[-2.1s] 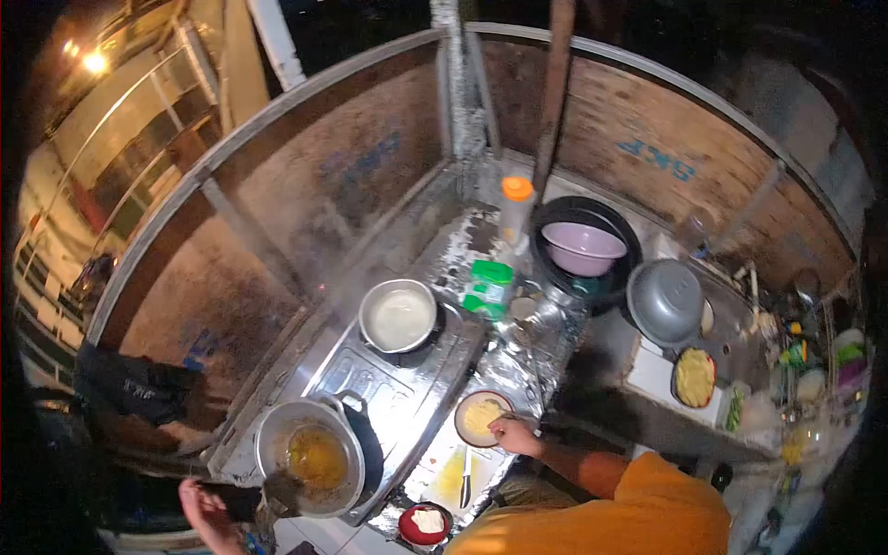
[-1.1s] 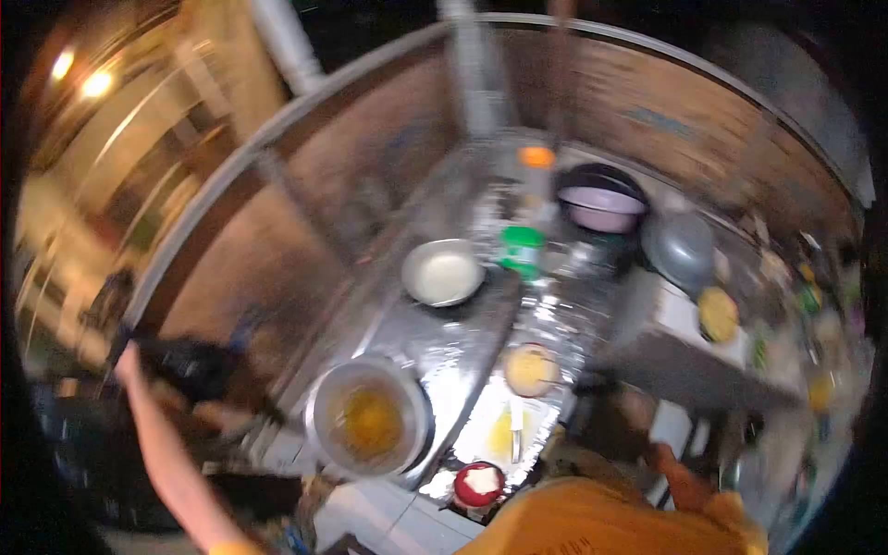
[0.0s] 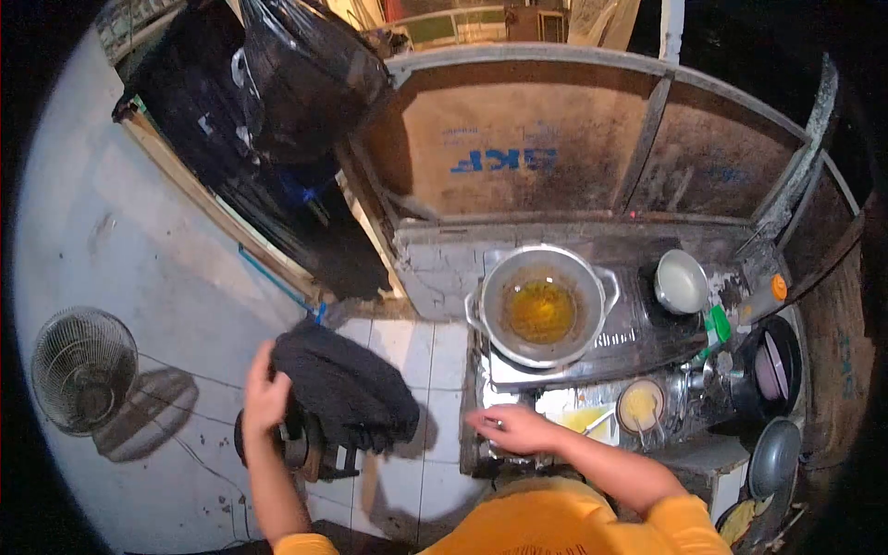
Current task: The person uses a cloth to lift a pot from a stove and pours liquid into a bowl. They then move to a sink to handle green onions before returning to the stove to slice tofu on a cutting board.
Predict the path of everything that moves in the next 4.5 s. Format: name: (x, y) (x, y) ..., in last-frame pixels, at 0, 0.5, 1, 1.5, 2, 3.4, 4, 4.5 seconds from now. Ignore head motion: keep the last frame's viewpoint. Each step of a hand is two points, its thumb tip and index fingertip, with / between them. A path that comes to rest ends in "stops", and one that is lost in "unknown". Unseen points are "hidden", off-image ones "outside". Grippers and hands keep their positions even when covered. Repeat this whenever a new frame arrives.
black cloth: (344, 388) (378, 463) (500, 448) (671, 346) (687, 336) (683, 320) stops
left hand: (286, 373)/(277, 341) (351, 489)/(347, 471) (502, 477)/(507, 449) (679, 372)/(664, 360) (703, 344)/(689, 342) (699, 322)/(693, 316) (706, 321)/(701, 316) (700, 331)/(698, 325)
right hand: (480, 430)/(471, 419) (388, 497)/(385, 452) (529, 498)/(523, 465) (713, 357)/(703, 332) (733, 326)/(724, 314) (697, 298)/(696, 310) (691, 302)/(689, 312) (698, 306)/(700, 319)

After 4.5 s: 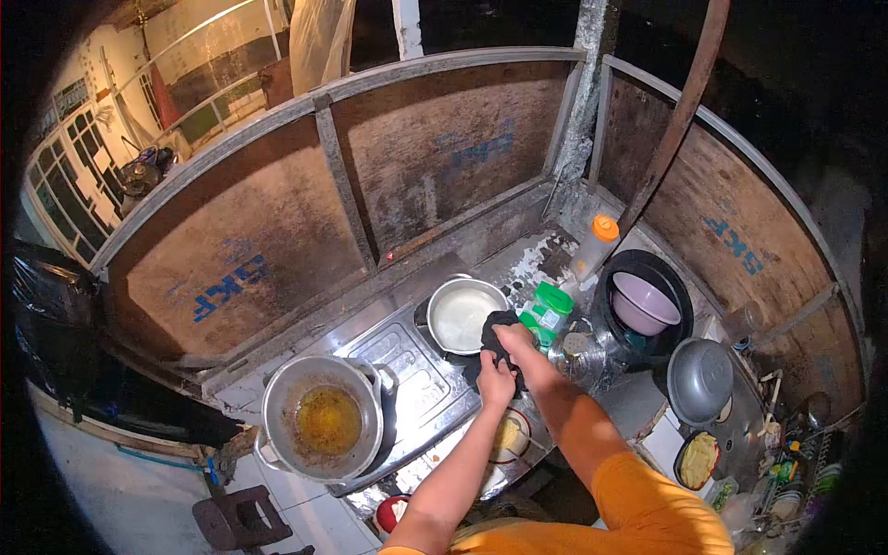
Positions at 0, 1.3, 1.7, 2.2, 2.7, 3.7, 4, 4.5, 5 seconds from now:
black cloth: (497, 344) (558, 500) (544, 497) (537, 490) (535, 488) (537, 487) (533, 494) (558, 478) (569, 412)
small metal pot: (466, 316) (533, 474) (526, 470) (524, 467) (522, 467) (523, 469) (524, 463) (552, 427) (561, 356)
left hand: (501, 361)/(495, 357) (548, 533)/(540, 523) (545, 527)/(531, 514) (551, 522)/(541, 499) (552, 524)/(535, 497) (553, 525)/(546, 504) (543, 536)/(546, 512) (574, 536)/(570, 500) (584, 488)/(576, 444)
right hand: (493, 327)/(507, 333) (560, 491)/(565, 490) (547, 489)/(549, 485) (535, 490)/(544, 481) (541, 476)/(552, 480) (543, 474)/(553, 479) (549, 478)/(557, 487) (592, 448)/(582, 452) (609, 373)/(598, 375)

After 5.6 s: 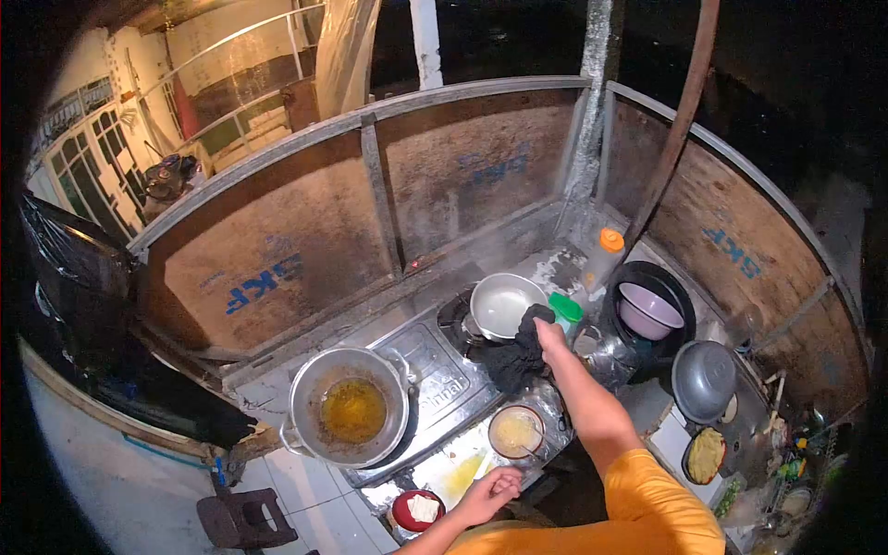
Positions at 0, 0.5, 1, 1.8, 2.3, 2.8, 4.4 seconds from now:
black cloth: (518, 352) (497, 358) (502, 356) (408, 486) (230, 538) (81, 462) (201, 257)
small metal pot: (508, 307) (481, 306) stops
left hand: (516, 491)/(521, 478) (478, 472)/(481, 461) (475, 472)/(477, 463) (386, 551)/(325, 504) outside unknown
right hand: (533, 316)/(540, 325) (502, 320)/(513, 329) (514, 324)/(529, 334) (366, 490)/(357, 478) (211, 513)/(170, 499) (68, 408)/(60, 395) (521, 470)/(514, 467)

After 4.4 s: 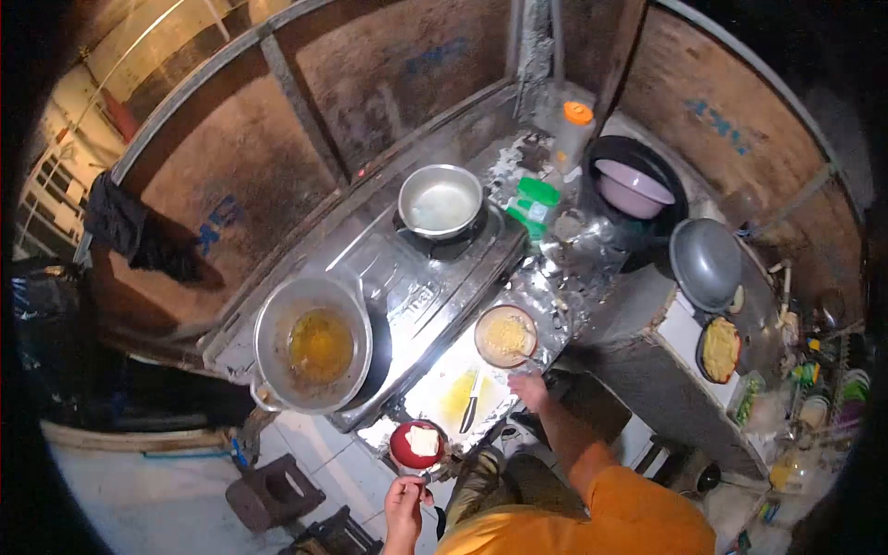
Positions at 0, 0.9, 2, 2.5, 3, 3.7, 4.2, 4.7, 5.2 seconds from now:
brown-rimmed bowl of noodles: (505, 336) (505, 360) (272, 534) (227, 509) (240, 506) stops
metal spoon: (529, 358) (529, 387) outside (199, 511) (205, 496) (202, 507) hidden hidden hidden
left hand: (409, 485)/(415, 481) outside outside outside outside outside outside (426, 525)/(430, 526) (452, 476)/(454, 472)
right hand: (519, 380)/(511, 377) (525, 372)/(529, 351) (301, 531)/(290, 515) (239, 504)/(235, 492) (246, 502)/(248, 497) (317, 506)/(320, 504) (460, 540)/(461, 538) (565, 506)/(563, 507) (596, 467)/(594, 466)

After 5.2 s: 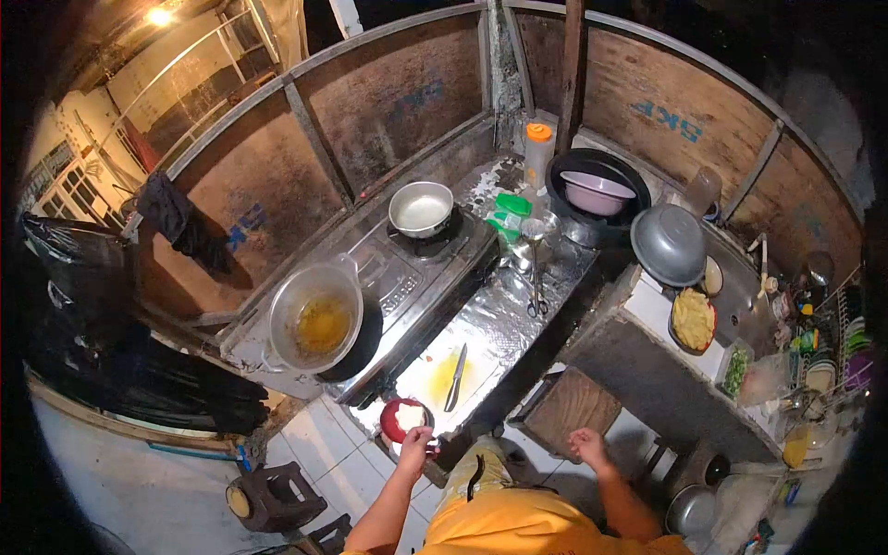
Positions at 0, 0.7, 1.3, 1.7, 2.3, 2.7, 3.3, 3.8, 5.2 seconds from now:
left hand: (427, 433)/(429, 431) (388, 380)/(382, 393) (402, 386)/(400, 397) (553, 365)/(551, 373) (660, 374)/(657, 378) (661, 389)/(659, 393) (560, 417)/(558, 413) (688, 395)/(685, 396) (747, 367)/(745, 367)
right hand: (573, 437)/(571, 436) (519, 377)/(521, 382) (568, 412)/(572, 413) (616, 426)/(612, 430) (712, 432)/(707, 434) (732, 423)/(729, 422) (740, 400)/(739, 400) (751, 393)/(751, 391) (755, 367)/(753, 369)

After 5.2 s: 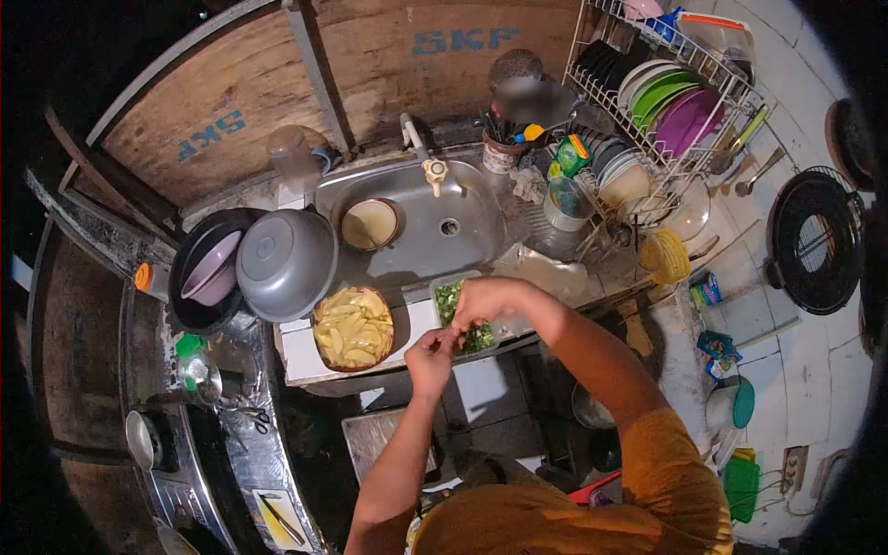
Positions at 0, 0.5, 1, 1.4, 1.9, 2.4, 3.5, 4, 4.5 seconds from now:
pinch of chopped green onions: (452, 337) (407, 426) (413, 418) (423, 415) (391, 451) (393, 459) (381, 460) (379, 460) hidden
left hand: (452, 332)/(453, 329) (413, 409)/(416, 409) (420, 401)/(423, 399) (413, 400)/(427, 398) (381, 430)/(393, 427) (381, 438)/(394, 434) (370, 448)/(384, 443) (365, 446)/(373, 441) (321, 456)/(329, 449)
right hand: (462, 324)/(467, 322) (477, 295)/(477, 293) (459, 328)/(458, 326) (442, 402)/(437, 400) (472, 293)/(473, 292) (463, 314)/(464, 313) (459, 335)/(459, 333) (379, 456)/(374, 450) (438, 452)/(433, 446)

